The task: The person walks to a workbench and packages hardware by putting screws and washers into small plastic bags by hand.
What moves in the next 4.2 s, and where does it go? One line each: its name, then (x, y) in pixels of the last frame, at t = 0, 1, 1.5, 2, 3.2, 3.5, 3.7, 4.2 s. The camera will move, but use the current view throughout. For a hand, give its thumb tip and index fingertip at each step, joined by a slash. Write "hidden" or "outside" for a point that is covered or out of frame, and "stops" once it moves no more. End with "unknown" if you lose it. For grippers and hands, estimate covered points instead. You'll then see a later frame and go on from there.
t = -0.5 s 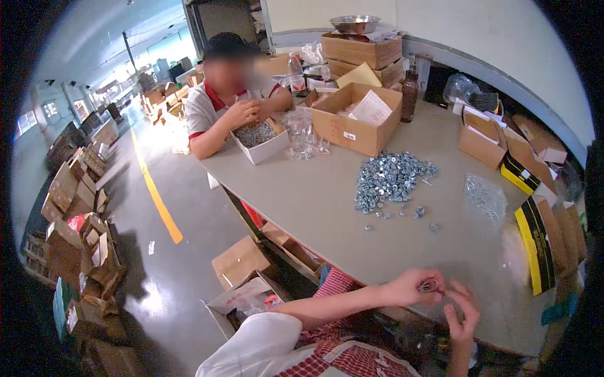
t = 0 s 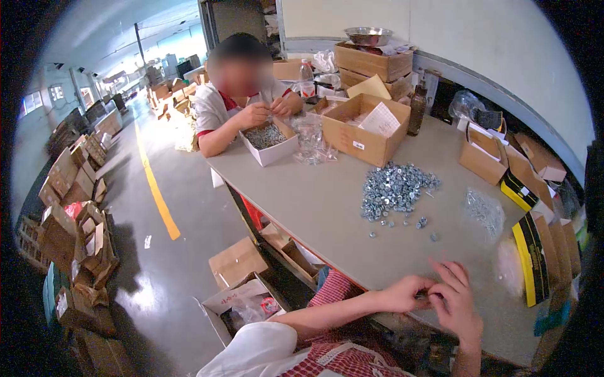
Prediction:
small clear zip bag of screws and washers: (424, 296) (425, 297) (437, 289) (432, 294) (441, 283) (471, 292) (483, 301) (498, 312)
left hand: (426, 306)/(437, 295) (428, 303)/(440, 286) (431, 286)/(433, 281) (427, 289)/(428, 285) (428, 267)/(433, 267) stops
right hand: (434, 299)/(435, 293) (436, 302)/(437, 296) (453, 284)/(453, 286) (435, 291)/(439, 287) (445, 294)/(440, 289) (466, 305)/(463, 299) (479, 315)/(476, 308) (495, 333)/(496, 322)

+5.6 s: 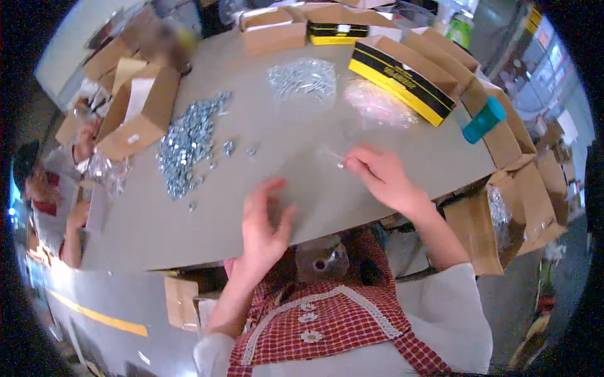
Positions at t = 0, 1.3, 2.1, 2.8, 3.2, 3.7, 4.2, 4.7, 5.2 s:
small empty clear zip bag: (336, 157) (291, 216) (290, 226) (278, 219) (268, 215) (270, 214) (266, 216) (274, 215) (279, 221)
left hand: (287, 201)/(281, 186) (285, 207)/(291, 219) (284, 217)/(292, 227) (275, 216)/(274, 215) (266, 215)/(262, 215) (262, 216)/(258, 211) (265, 218)/(262, 214) (275, 222)/(272, 218) (276, 228)/(272, 220)
right hand: (351, 163)/(351, 162) (286, 221)/(292, 222) (290, 231)/(299, 234) (281, 227)/(282, 216) (282, 227)/(273, 207) (285, 223)/(275, 207) (278, 230)/(269, 215) (285, 228)/(278, 215) (292, 227)/(280, 215)

